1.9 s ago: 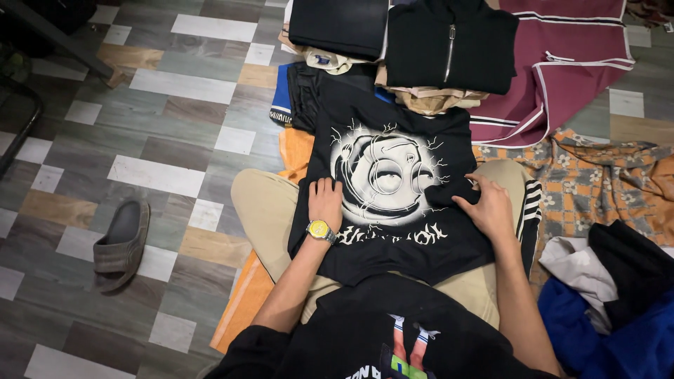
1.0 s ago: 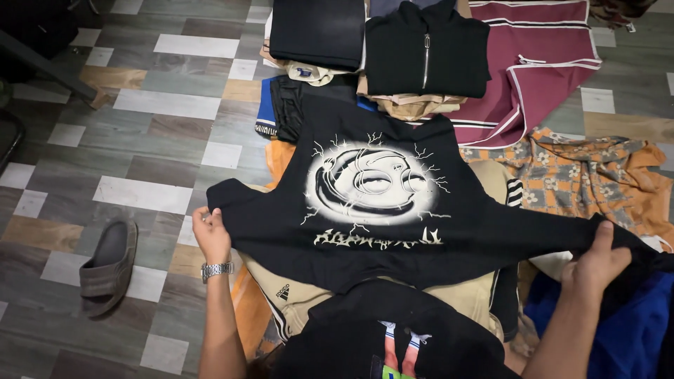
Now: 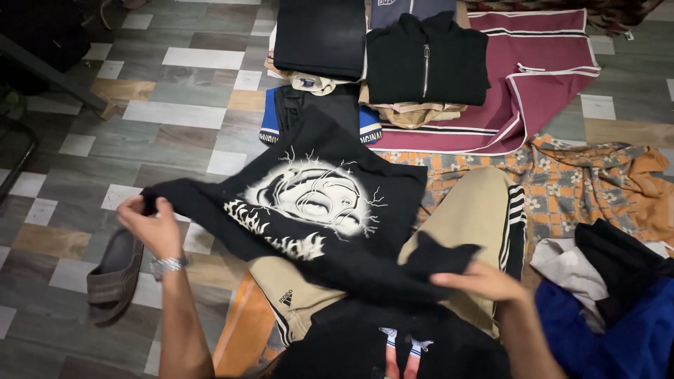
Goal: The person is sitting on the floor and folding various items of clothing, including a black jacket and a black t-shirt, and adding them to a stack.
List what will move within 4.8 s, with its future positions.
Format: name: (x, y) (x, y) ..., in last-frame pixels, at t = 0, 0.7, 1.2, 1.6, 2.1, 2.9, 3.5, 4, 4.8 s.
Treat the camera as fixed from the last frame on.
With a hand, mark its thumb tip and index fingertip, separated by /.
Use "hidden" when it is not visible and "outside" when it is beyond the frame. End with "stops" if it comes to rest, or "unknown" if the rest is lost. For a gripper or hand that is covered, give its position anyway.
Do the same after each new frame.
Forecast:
black t-shirt with white cartoon print: (321, 211) (309, 207) (314, 214) (317, 217) (337, 209) (321, 15) (371, 157) (361, 182) (371, 213)
left hand: (162, 202)/(151, 200) (312, 254)/(314, 253) (321, 287)/(326, 285) (289, 290)/(286, 305) (185, 266)/(199, 254) outside (257, 215)/(251, 222) (242, 258)/(237, 264) (227, 300)/(219, 304)
right hand: (436, 279)/(450, 288) (351, 294)/(346, 289) (384, 209)/(402, 204) (385, 234)/(395, 225) (509, 209)/(517, 180) unknown

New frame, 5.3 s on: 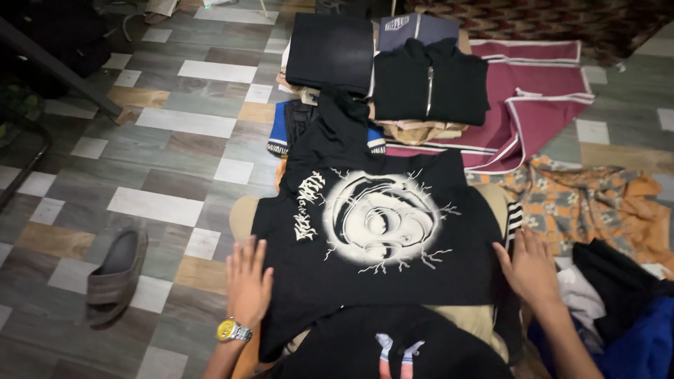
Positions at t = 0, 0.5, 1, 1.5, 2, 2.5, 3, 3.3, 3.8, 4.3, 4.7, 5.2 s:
black t-shirt with white cartoon print: (377, 225) (375, 226) (377, 228) (374, 227) (375, 227) (379, 233) (381, 240) (380, 234) (380, 230) stops
left hand: (275, 268)/(269, 241) (276, 264)/(271, 233) (291, 243)/(291, 223) (311, 240)/(308, 223) (308, 231)/(312, 220) (302, 169)/(292, 151) (305, 152)/(294, 150) (295, 140)/(291, 139) (305, 140)/(295, 130) (290, 132)/(290, 131) (301, 126)/(295, 131) (296, 117)/(292, 112)
right hand: (488, 247)/(504, 226) (474, 247)/(483, 223) (457, 235)/(460, 221) (426, 253)/(431, 237) (403, 254)/(401, 234) (438, 172)/(447, 157) (445, 162)/(456, 150) (463, 154)/(467, 150) (450, 162)/(453, 149) (452, 155)/(453, 154) (453, 150)/(452, 150) (450, 173)/(448, 170)

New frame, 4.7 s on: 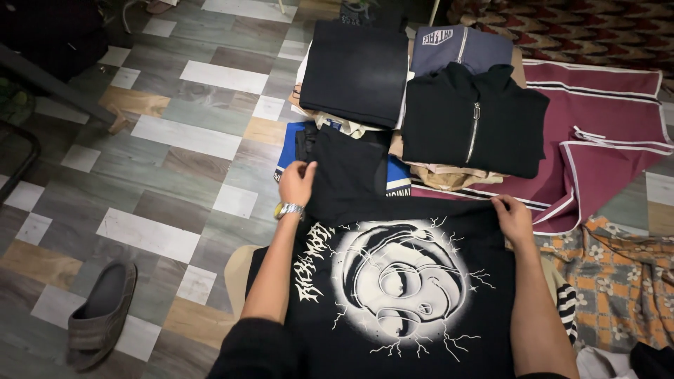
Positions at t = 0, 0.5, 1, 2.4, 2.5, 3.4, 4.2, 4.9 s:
black t-shirt with white cartoon print: (396, 280) (395, 286) (389, 294) (394, 268) (392, 272) (391, 273) (391, 268) (394, 267)
left hand: (313, 164)/(307, 167) (308, 160)/(303, 154) (278, 208)/(277, 207) (292, 149)/(289, 149) (298, 147)/(296, 146) (345, 164)/(342, 161) (336, 155)/(336, 157) (335, 158)/(335, 156)
right hand: (493, 200)/(491, 198) (486, 229)/(484, 224) (473, 250)/(474, 243) (505, 186)/(504, 183) (500, 188)/(502, 191) (490, 191)/(501, 195) (452, 211)/(447, 196) (471, 205)/(502, 195)

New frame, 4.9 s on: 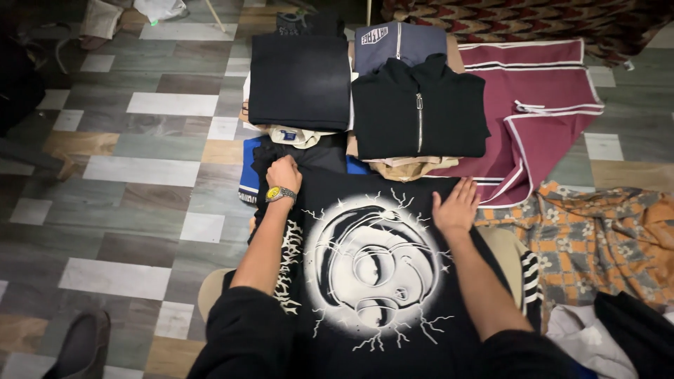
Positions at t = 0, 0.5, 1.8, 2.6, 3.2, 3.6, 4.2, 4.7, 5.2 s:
left hand: (295, 167)/(295, 165) (345, 201)/(347, 175) (340, 199)/(338, 173) (351, 203)/(351, 177) (426, 209)/(432, 183) (417, 205)/(419, 188) (356, 214)/(354, 185) (343, 236)/(336, 209) (311, 245)/(303, 221)
right hand: (432, 193)/(460, 179) (402, 198)/(422, 180) (440, 180)/(449, 181) (456, 173)/(471, 167) (459, 175)/(472, 174) (409, 184)/(424, 172) (418, 186)/(448, 170) (429, 179)/(459, 169) (468, 182)/(491, 172)

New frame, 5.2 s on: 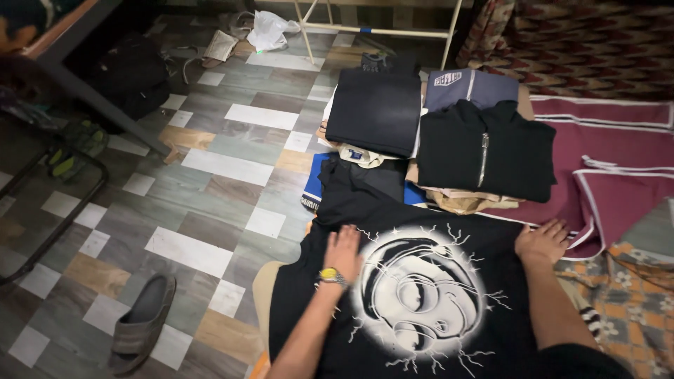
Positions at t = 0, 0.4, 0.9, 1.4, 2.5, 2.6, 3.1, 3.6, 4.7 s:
black t-shirt with white cartoon print: (409, 293) (406, 300) (406, 316) (405, 316) (409, 320) (410, 321) (401, 227) (395, 306) (402, 317)
left hand: (362, 253)/(358, 230) (297, 281)/(283, 263) (276, 313)/(265, 323) (272, 327)/(267, 341) (251, 344)/(268, 331) (248, 323)/(263, 311) (166, 160)/(179, 177) (264, 329)/(262, 338) outside
right hand: (526, 224)/(553, 218) (510, 297)/(527, 281) (534, 360)/outside (550, 360)/(560, 376) outside/(585, 367) (607, 360)/(589, 347) outside (554, 378)/outside outside

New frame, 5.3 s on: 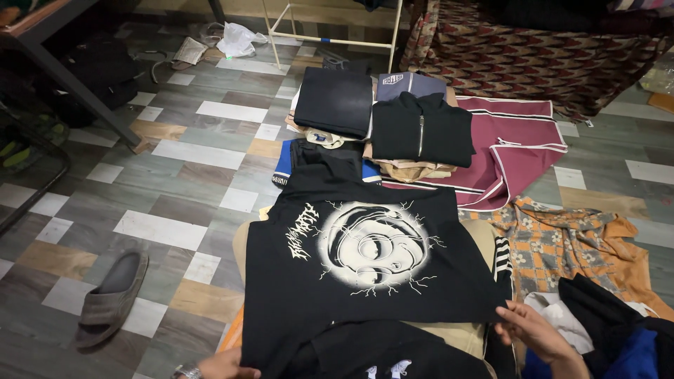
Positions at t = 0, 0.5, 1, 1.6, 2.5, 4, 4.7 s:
black t-shirt with white cartoon print: (366, 253) (367, 253) (367, 253) (367, 254) (369, 247) (377, 265) (383, 281)
left hand: (260, 368)/(266, 346) (254, 324)/(251, 334) (251, 326)/(248, 331) (247, 334)/(257, 328) (250, 272)/(255, 269) (228, 309)/(223, 328) (286, 319)/(283, 287)
right hand: (497, 312)/(505, 316) (495, 316)/(511, 334) (492, 322)/(500, 340) (518, 312)/(516, 328) (499, 268)/(493, 274) (529, 300)/(543, 309) (497, 301)/(500, 290)

